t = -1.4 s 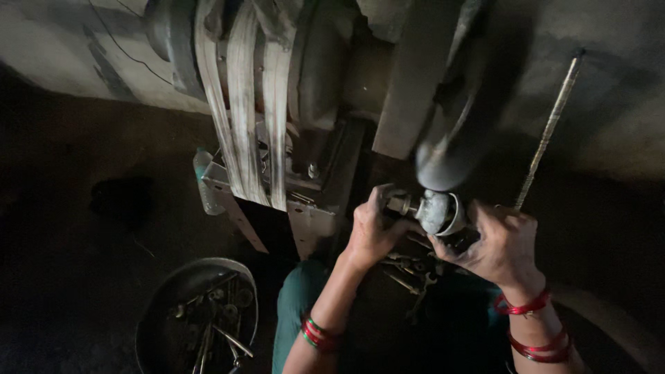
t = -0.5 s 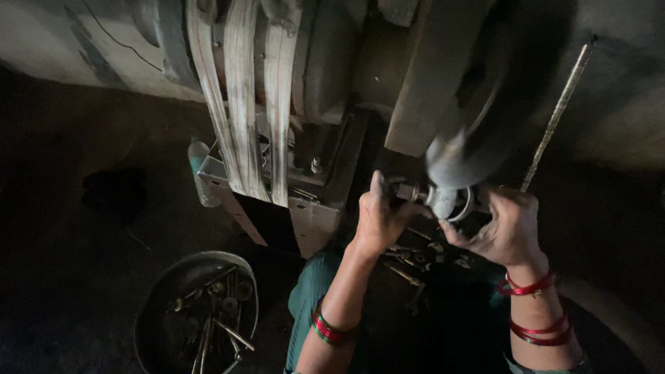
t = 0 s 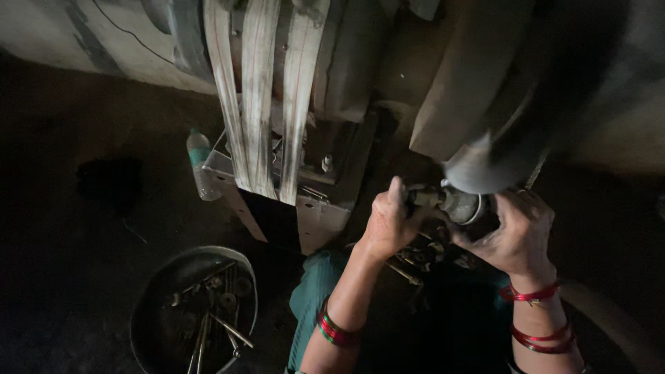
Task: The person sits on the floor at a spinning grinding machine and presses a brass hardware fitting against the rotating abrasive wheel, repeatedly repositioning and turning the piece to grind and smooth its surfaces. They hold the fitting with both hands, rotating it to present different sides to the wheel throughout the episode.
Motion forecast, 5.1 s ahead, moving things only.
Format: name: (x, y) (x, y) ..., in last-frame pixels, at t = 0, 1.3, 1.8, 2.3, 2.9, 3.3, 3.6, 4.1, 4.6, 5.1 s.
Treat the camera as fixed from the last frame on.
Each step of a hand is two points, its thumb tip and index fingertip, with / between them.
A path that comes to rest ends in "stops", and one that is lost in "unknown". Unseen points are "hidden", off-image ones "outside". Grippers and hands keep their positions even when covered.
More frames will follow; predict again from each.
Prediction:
bell-shaped brass fitting on a spindle: (457, 203) (476, 204) (477, 203) (469, 212) (471, 202) (466, 194) (463, 196) (458, 203) (443, 199) (447, 204)
left hand: (428, 205)/(411, 181) (443, 212)/(431, 187) (449, 206)/(435, 183) (434, 219)/(426, 208) (444, 202)/(431, 180) (449, 197)/(426, 153) (454, 196)/(429, 153) (441, 204)/(408, 158) (424, 197)/(408, 169) (436, 203)/(409, 170)
right hand: (443, 223)/(476, 187) (473, 213)/(490, 187) (473, 213)/(491, 189) (487, 221)/(497, 199) (501, 210)/(511, 217) (477, 215)/(509, 223) (477, 213)/(475, 201) (466, 221)/(485, 200) (458, 215)/(465, 198) (446, 229)/(460, 207)

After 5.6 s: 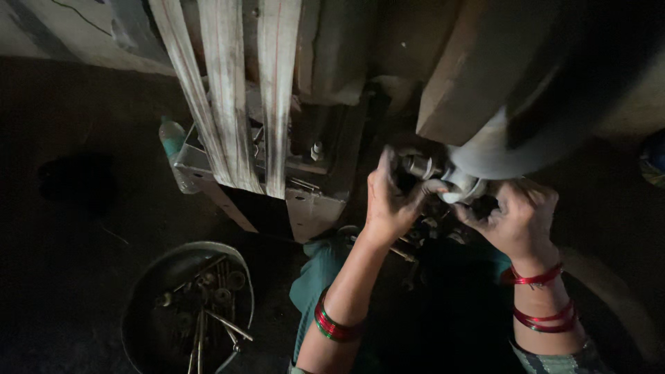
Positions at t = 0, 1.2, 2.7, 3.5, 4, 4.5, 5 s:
bell-shaped brass fitting on a spindle: (457, 181) (453, 180) (459, 171) (458, 181) (443, 180) (448, 174) (450, 185)
left hand: (444, 182)/(420, 153) (438, 174)/(416, 147) (452, 183)/(427, 139) (445, 198)/(411, 150) (435, 192)/(407, 149) (444, 184)/(413, 143) (440, 194)/(413, 151)
right hand: (454, 206)/(502, 212) (455, 199)/(493, 194) (470, 194)/(492, 159) (467, 196)/(485, 183) (446, 209)/(489, 216) (453, 198)/(451, 178) (452, 209)/(472, 200)

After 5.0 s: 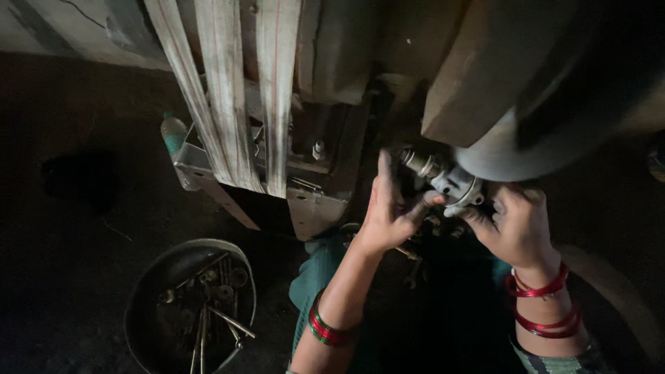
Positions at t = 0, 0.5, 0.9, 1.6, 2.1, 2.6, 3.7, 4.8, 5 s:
bell-shaped brass fitting on a spindle: (453, 184) (455, 176) (465, 187) (451, 178) (440, 183) (439, 172) (456, 185) (456, 175) (457, 182)
left hand: (443, 193)/(416, 149) (447, 181)/(419, 137) (449, 199)/(427, 159) (445, 192)/(419, 147) (431, 197)/(398, 154) (434, 184)/(401, 142) (436, 194)/(420, 152) (450, 183)/(412, 143) (436, 193)/(411, 147)
right hand: (455, 207)/(475, 199) (456, 197)/(481, 194) (468, 205)/(510, 216) (469, 190)/(493, 195) (450, 201)/(481, 201) (441, 198)/(473, 196) (471, 203)/(502, 198) (471, 189)/(503, 192) (488, 188)/(506, 184)

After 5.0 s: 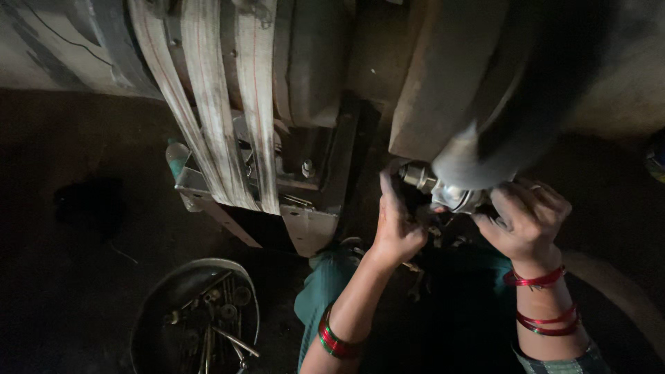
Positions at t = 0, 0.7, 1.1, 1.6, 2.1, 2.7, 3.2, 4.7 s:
bell-shaped brass fitting on a spindle: (447, 193) (445, 187) (438, 184) (433, 197) (438, 200) (436, 187) (441, 192) (451, 192)
left hand: (426, 205)/(400, 162) (442, 193)/(401, 156) (427, 198)/(385, 153) (429, 219)/(379, 164) (422, 215)/(399, 173) (439, 203)/(405, 165) (444, 206)/(410, 170) (453, 202)/(418, 168)
right hand: (478, 198)/(495, 193) (457, 200)/(485, 205) (441, 203)/(459, 193) (467, 213)/(474, 200) (439, 222)/(481, 217) (439, 212)/(472, 213) (442, 213)/(482, 216) (460, 209)/(486, 204)

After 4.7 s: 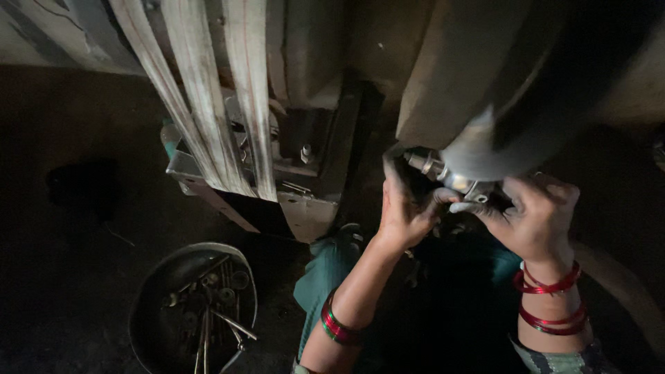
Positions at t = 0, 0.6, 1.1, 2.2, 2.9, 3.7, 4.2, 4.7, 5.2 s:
bell-shaped brass fitting on a spindle: (455, 180) (463, 183) (469, 186) (468, 184) (447, 184) (447, 183) (454, 204) (418, 259) (423, 258)
left hand: (457, 190)/(422, 154) (462, 194)/(417, 152) (468, 201)/(423, 158) (469, 198)/(424, 160) (448, 201)/(400, 162) (443, 200)/(380, 150) (444, 225)/(401, 169) (428, 297)/(411, 232) (425, 286)/(408, 227)
right hand: (464, 198)/(492, 193) (470, 204)/(499, 190) (471, 210)/(522, 214) (474, 208)/(494, 194) (456, 209)/(484, 203) (451, 207)/(497, 217) (473, 217)/(501, 205) (439, 257)/(446, 243) (450, 254)/(448, 250)

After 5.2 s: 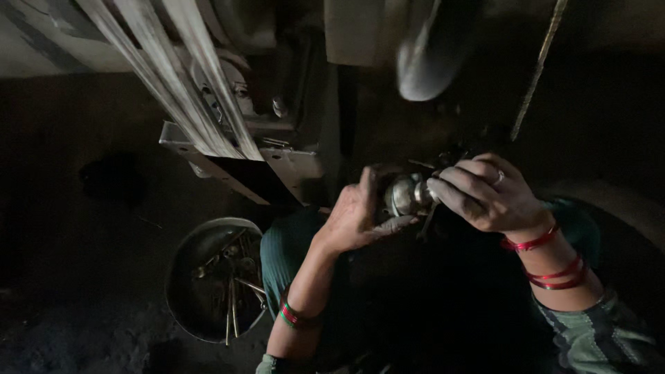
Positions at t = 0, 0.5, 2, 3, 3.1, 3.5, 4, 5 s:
bell-shaped brass fitting on a spindle: (407, 194) (396, 170) (400, 125) (406, 120) (406, 122) (408, 117) (414, 110) (420, 105)
left hand: (412, 221)/(392, 167) (396, 182)/(376, 139) (391, 141)/(364, 82) (403, 124)/(383, 84) (403, 126)/(384, 91) (404, 121)/(381, 85) (400, 130)/(391, 116) (422, 125)/(398, 103)
right hand: (434, 186)/(429, 181) (419, 177)/(429, 150) (429, 143)/(460, 115) (442, 139)/(466, 126) (442, 142)/(468, 124) (445, 131)/(468, 115) (457, 116)/(470, 108) (463, 110)/(484, 101)

